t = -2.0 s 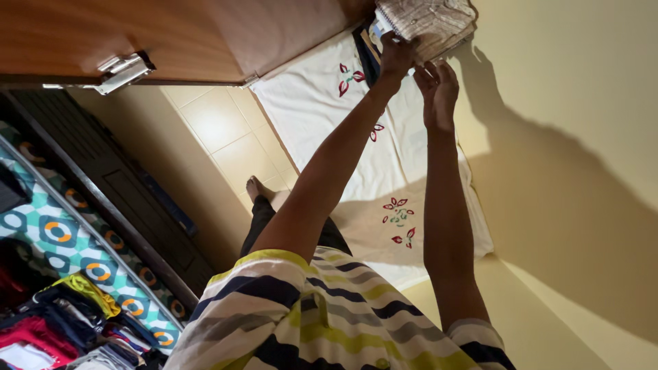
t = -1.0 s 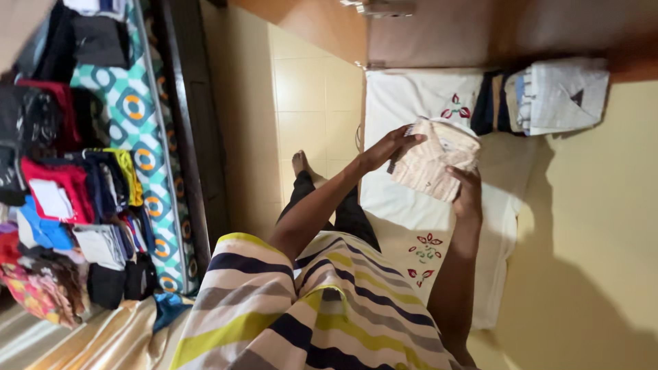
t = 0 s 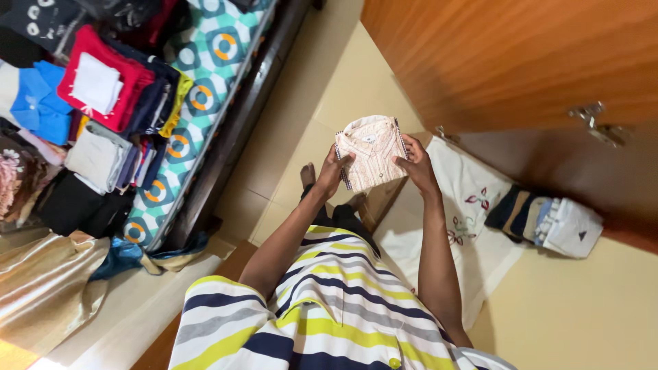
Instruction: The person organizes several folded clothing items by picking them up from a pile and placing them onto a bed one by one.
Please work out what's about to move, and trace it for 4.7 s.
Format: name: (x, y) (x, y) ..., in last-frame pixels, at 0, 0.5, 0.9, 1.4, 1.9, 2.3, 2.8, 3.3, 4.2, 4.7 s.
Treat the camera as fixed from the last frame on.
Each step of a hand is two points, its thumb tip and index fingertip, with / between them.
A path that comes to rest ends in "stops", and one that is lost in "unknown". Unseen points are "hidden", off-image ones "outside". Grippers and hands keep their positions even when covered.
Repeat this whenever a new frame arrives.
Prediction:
folded peach striped shirt: (371, 153) (315, 110) (270, 87) (250, 22) outside outside outside outside outside outside
left hand: (353, 156)/(348, 140) (280, 111)/(284, 101) (235, 92)/(240, 84) (221, 28)/(222, 26) outside outside outside outside (247, 3)/(257, 5) (293, 56)/(305, 57)
right hand: (393, 160)/(401, 136) (331, 114)/(338, 82) (278, 90)/(277, 53) (254, 10)/outside outside outside outside outside (278, 8)/outside (332, 73)/(343, 54)

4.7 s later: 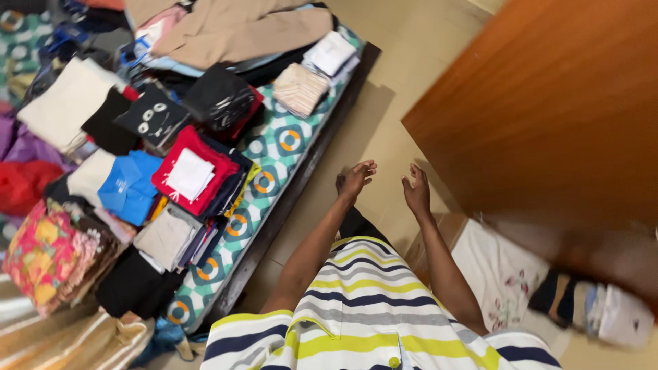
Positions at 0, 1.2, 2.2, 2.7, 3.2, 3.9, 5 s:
folded white checked shirt: (626, 318) (626, 318) (626, 318) (625, 328) (626, 331) (562, 333) (452, 269)
left hand: (368, 161)/(374, 160) (497, 297)/(497, 298) (605, 319)/(604, 308) (616, 323)/(617, 312) (612, 338)/(609, 329) (552, 319)/(553, 317) (435, 263)/(439, 257)
right hand: (401, 176)/(411, 161) (547, 327)/(559, 325) (600, 336)/(612, 339) (608, 341)/(615, 341) (620, 350)/(618, 347) (567, 358)/(568, 350) (469, 286)/(474, 272)

